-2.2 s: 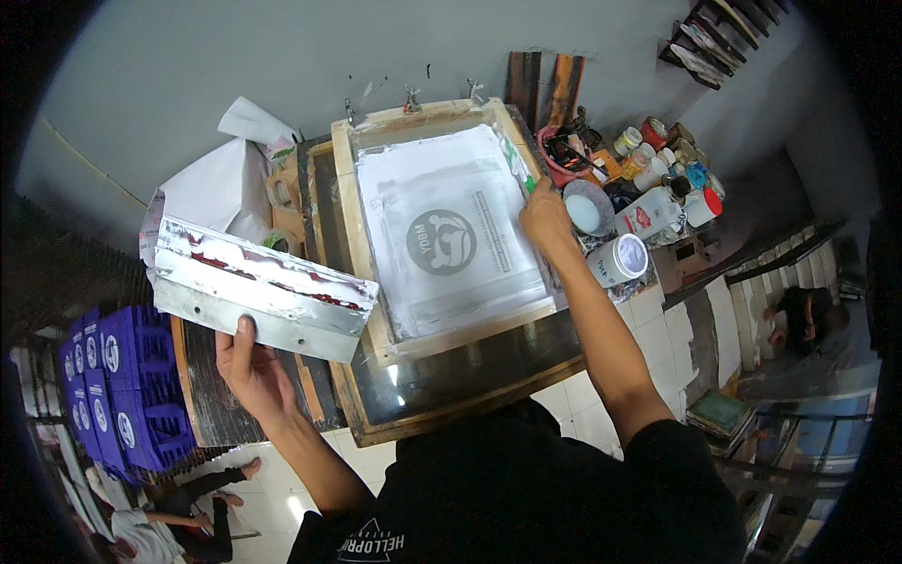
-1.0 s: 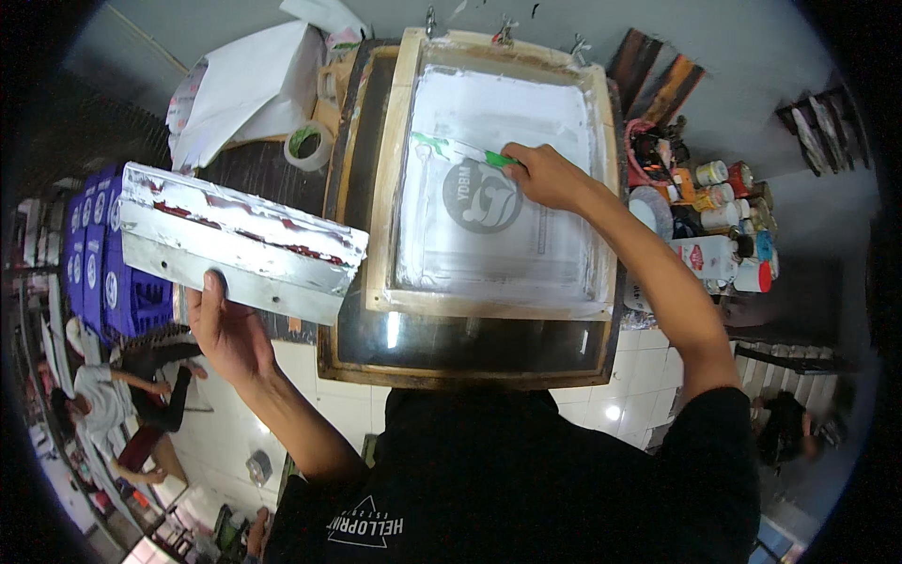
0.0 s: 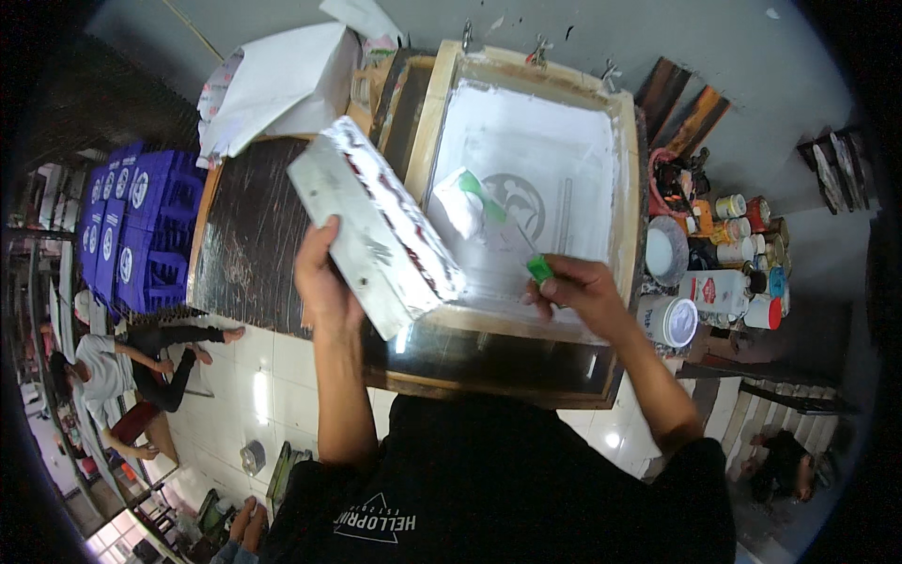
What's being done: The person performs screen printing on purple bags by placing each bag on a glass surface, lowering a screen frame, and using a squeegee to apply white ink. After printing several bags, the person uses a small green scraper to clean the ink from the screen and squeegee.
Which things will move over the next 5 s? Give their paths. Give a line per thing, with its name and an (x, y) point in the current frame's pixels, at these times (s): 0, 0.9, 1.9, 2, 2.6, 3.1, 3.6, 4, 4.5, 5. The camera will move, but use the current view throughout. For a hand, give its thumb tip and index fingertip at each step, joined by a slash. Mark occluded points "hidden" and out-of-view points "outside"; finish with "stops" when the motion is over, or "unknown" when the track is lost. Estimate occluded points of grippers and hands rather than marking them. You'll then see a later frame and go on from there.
metal squeegee with red blade: (375, 228) (346, 214) (294, 252) (298, 252) (366, 224) (396, 203) (278, 242) (295, 239) (329, 225) (447, 210)
small green scraper: (530, 257) (567, 201) (511, 166) (513, 178) (529, 225) (530, 237) (498, 202) (503, 241) (509, 262) (543, 283)
left hand: (331, 224)/(343, 201) (292, 214)/(312, 179) (247, 264)/(258, 227) (251, 259)/(261, 225) (320, 220)/(338, 197) (350, 192)/(382, 178) (237, 243)/(257, 208) (251, 242)/(272, 207) (285, 228)/(303, 197) (406, 196)/(433, 178)
right hand: (542, 287)/(529, 280) (580, 226)/(577, 208) (527, 180)/(521, 170) (530, 192)/(524, 185) (543, 249)/(531, 233) (548, 255)/(548, 228) (515, 220)/(511, 210) (522, 257)/(516, 247) (532, 280)/(525, 273) (547, 306)/(551, 282)

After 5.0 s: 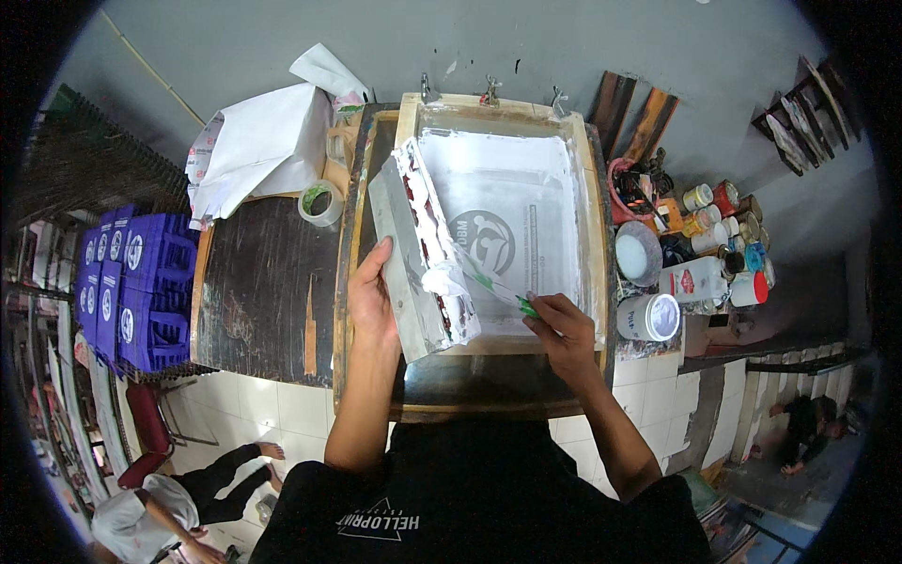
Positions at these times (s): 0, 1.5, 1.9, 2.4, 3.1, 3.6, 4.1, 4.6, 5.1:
metal squeegee with red blade: (423, 251) (401, 266) (397, 275) (415, 273) (479, 261) (389, 270) (378, 284) (381, 275) (360, 275)
small green scraper: (520, 303) (598, 175) (580, 158) (582, 176) (573, 280) (598, 154) (581, 152) (585, 272) (626, 314)
left hand: (385, 243)/(407, 224) (361, 271)/(371, 239) (359, 279)/(368, 243) (377, 271)/(391, 244) (440, 250)/(470, 231) (344, 281)/(354, 243) (337, 291)/(345, 262) (336, 276)/(351, 247) (314, 274)/(335, 246)
right hand: (528, 323)/(527, 300) (606, 179)/(608, 175) (580, 159)/(584, 160) (599, 184)/(594, 173) (584, 295)/(592, 287) (617, 148)/(605, 143) (583, 140)/(585, 135) (595, 266)/(599, 259) (642, 319)/(640, 310)

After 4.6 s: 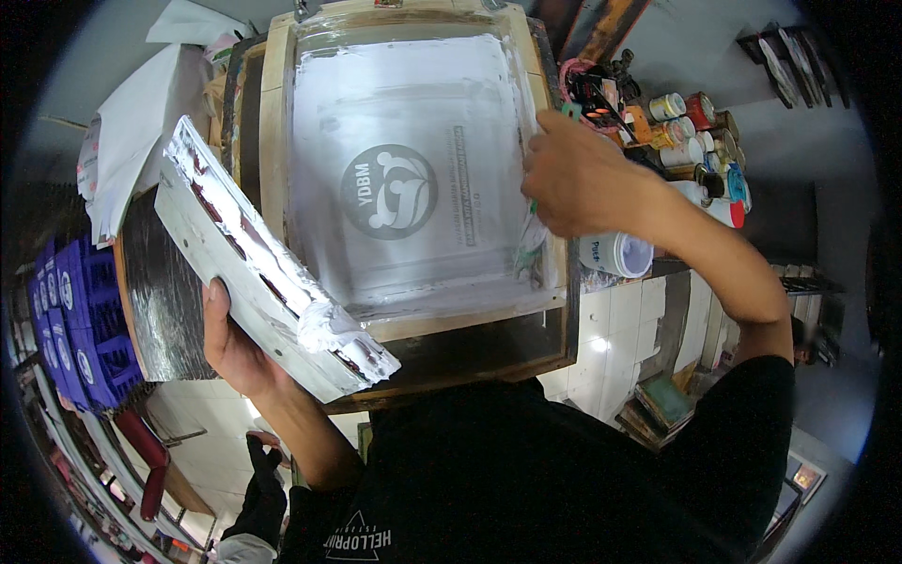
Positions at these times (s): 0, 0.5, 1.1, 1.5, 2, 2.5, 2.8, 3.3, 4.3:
metal squeegee with red blade: (265, 268) (239, 276) (178, 323) (190, 323) (313, 252) (452, 152) (695, 143) (675, 186) (666, 180)
small green scraper: (537, 211) (594, 264) (493, 280) (434, 277) (446, 284) (636, 278) (727, 308) (733, 272) (686, 243)
left hand: (210, 290)/(222, 242) (185, 299)/(201, 250) (142, 352)/(142, 303) (157, 352)/(156, 308) (252, 264)/(275, 217) (375, 146)/(392, 86) (685, 151)/(675, 137) (669, 192)/(666, 174) (659, 181)/(661, 169)
right hand: (550, 204)/(556, 193) (615, 271)/(612, 259) (512, 290)/(515, 277) (452, 285)/(457, 272) (448, 303)/(453, 278) (631, 290)/(641, 276) (719, 327)/(722, 315) (733, 291)/(739, 283) (693, 254)/(698, 245)

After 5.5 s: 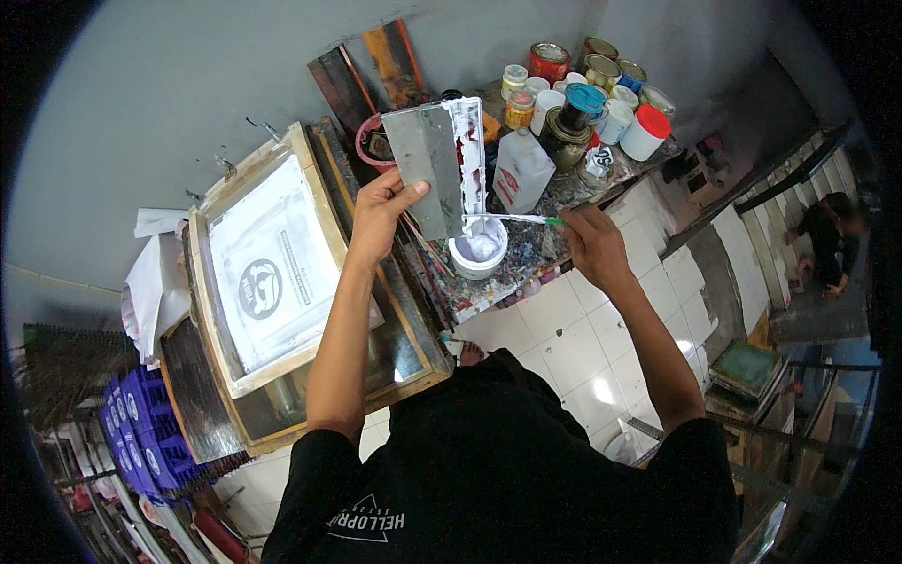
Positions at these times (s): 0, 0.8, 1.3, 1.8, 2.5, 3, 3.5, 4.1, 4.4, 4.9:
metal squeegee with red blade: (435, 166) (390, 161) (389, 277) (409, 273) (368, 197) (383, 202) (407, 199) (426, 186) (444, 168) (438, 153)
small green scraper: (548, 220) (553, 239) (555, 252) (544, 233) (545, 248) (516, 237) (491, 186) (534, 208) (537, 208) (553, 197)
left hand: (425, 186)/(429, 168) (385, 194)/(383, 179) (381, 281)/(379, 256) (406, 273)/(404, 251) (358, 221)/(347, 206) (382, 227)/(369, 212) (404, 229)/(395, 214) (387, 185)/(396, 170) (393, 157)/(404, 146) (387, 143)/(394, 127)
right hand: (566, 231)/(565, 217) (571, 248)/(570, 234) (561, 252)/(561, 271) (549, 228)/(555, 251) (552, 253)/(553, 272) (528, 241)/(528, 260) (506, 192)/(504, 216) (539, 226)/(540, 212) (540, 229)/(550, 211) (554, 215)/(564, 200)

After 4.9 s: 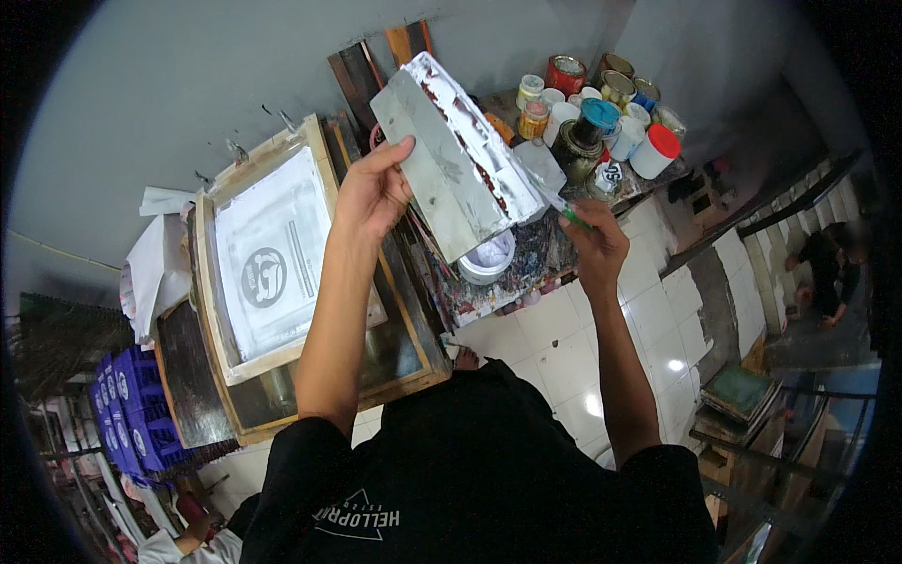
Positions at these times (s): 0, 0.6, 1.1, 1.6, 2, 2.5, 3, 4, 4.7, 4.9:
metal squeegee with red blade: (455, 157) (404, 143) (400, 168) (197, 254) (170, 297) (209, 291) (220, 293) hidden (218, 295) (218, 295)
small green scraper: (564, 209) (573, 229) (542, 243) (550, 261) (545, 266) (418, 286) (334, 293) stops
left hand: (406, 142)/(413, 127) (382, 159)/(382, 145) (402, 208)/(394, 193) (183, 288)/(173, 271) (158, 316)/(154, 304) (198, 283)/(202, 277) (212, 277)/(208, 283) (144, 292)/(178, 267) (571, 358)/(585, 362) (573, 376)/(573, 379)
right hand: (563, 226)/(574, 213) (586, 241)/(582, 243) (551, 252)/(549, 260) (576, 273)/(573, 262) (574, 281)/(575, 270) (452, 310)/(452, 292) (370, 305)/(378, 275) (487, 334)/(465, 323) (774, 482)/(782, 437) (734, 436)/(735, 411)

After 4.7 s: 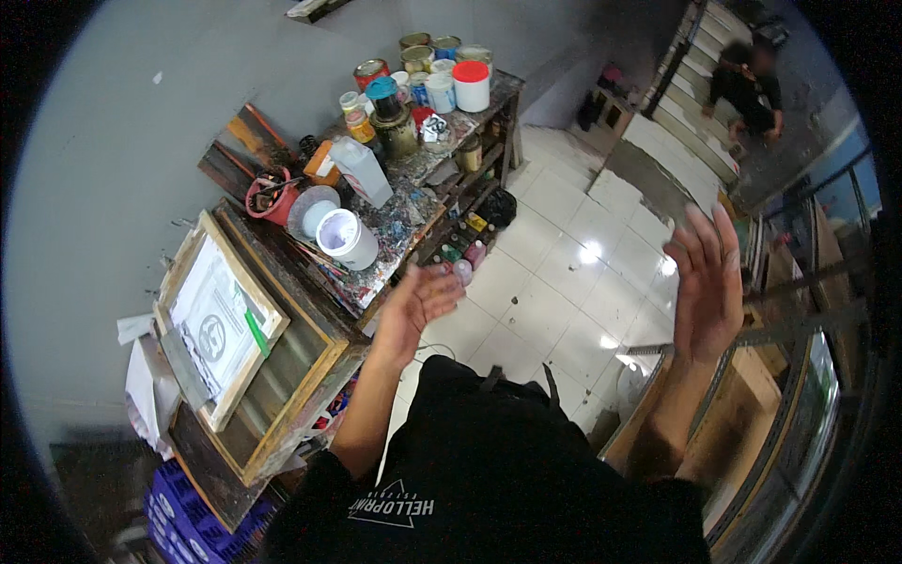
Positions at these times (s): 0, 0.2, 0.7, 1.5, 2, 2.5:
red plastic jar lid: (421, 116) (421, 116) (421, 116) (429, 120) (433, 127) (337, 227)
left hand: (409, 268)/(444, 271) (445, 290)/(465, 298) (422, 277)/(434, 281) (398, 298)/(410, 304) (382, 281)/(388, 284) (359, 269)/(342, 270)
right hand: (736, 258)/(704, 209) (665, 256)/(654, 235) (503, 133)/(502, 125) (440, 118)/(452, 117) (453, 127)/(452, 122) (362, 237)/(352, 231)

